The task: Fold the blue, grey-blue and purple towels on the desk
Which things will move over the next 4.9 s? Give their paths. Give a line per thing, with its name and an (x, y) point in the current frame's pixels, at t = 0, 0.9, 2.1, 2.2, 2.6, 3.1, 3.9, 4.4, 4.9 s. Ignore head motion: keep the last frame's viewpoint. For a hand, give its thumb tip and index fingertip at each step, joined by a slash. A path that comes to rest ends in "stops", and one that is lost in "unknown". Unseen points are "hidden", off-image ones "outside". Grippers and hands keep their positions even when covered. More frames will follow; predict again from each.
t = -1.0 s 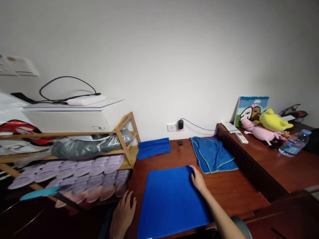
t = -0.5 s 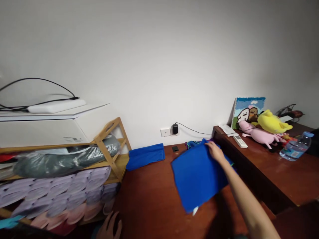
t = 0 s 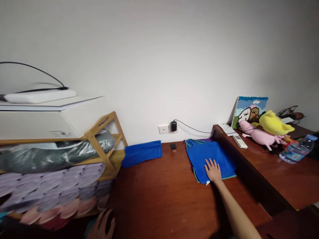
blue towel: (143, 153) (142, 159) (172, 222) (173, 215) (168, 219) (169, 222) (173, 222) (173, 222) (166, 224)
left hand: (111, 221)/(115, 208) (112, 228)/(114, 215) (111, 233)/(121, 211) (107, 235)/(117, 213) (123, 222)/(124, 206) (124, 211)/(126, 198) (127, 207)/(128, 193) (130, 207)/(128, 195) (134, 206)/(133, 193)
right hand: (206, 165)/(206, 159) (145, 166)/(144, 165) (219, 200)/(217, 199) unknown

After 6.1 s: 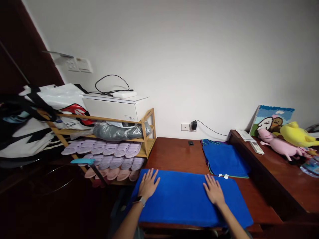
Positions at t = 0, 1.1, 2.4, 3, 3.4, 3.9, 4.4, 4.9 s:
blue towel: (188, 197) (187, 195) (187, 197) (186, 196) (169, 202) (154, 206) (156, 206) (176, 190)
left hand: (160, 177)/(159, 169) (171, 188)/(170, 178) unknown
right hand: (204, 183)/(205, 175) (198, 192)/(198, 181) (235, 177)/(235, 179) (230, 168)/(228, 168) (166, 160)/(164, 159) (144, 173)/(143, 173) (154, 165)/(154, 164) (207, 164)/(209, 162)

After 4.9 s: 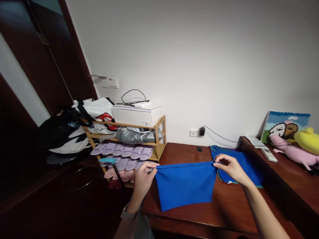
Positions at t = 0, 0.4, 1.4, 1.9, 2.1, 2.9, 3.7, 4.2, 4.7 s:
blue towel: (186, 185) (194, 182) (191, 191) (191, 190) (191, 193) (189, 192) (192, 188) (191, 187) (192, 191)
left hand: (155, 167)/(154, 169) (160, 160)/(159, 161) (180, 195)/(181, 185) (187, 185)/(187, 176) (186, 181)/(185, 174) (180, 165)/(178, 159) (185, 192)/(186, 181) (179, 202)/(177, 189) (170, 191)/(172, 189)
right hand: (213, 164)/(216, 164) (230, 166)/(232, 172) (199, 196)/(202, 186) (196, 181)/(199, 174) (201, 178)/(204, 172) (198, 167)/(202, 163) (196, 194)/(198, 184) (201, 191)/(201, 181) (203, 202)/(207, 194)

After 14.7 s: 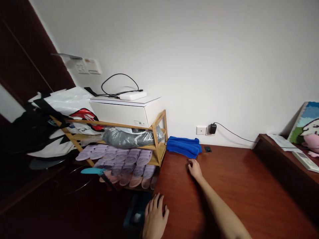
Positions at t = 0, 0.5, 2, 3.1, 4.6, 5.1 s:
blue towel: hidden (186, 151) outside outside (221, 223) (215, 199)
right hand: (188, 163)/(187, 160) (188, 157)/(186, 159) (295, 186)/(282, 185) unknown

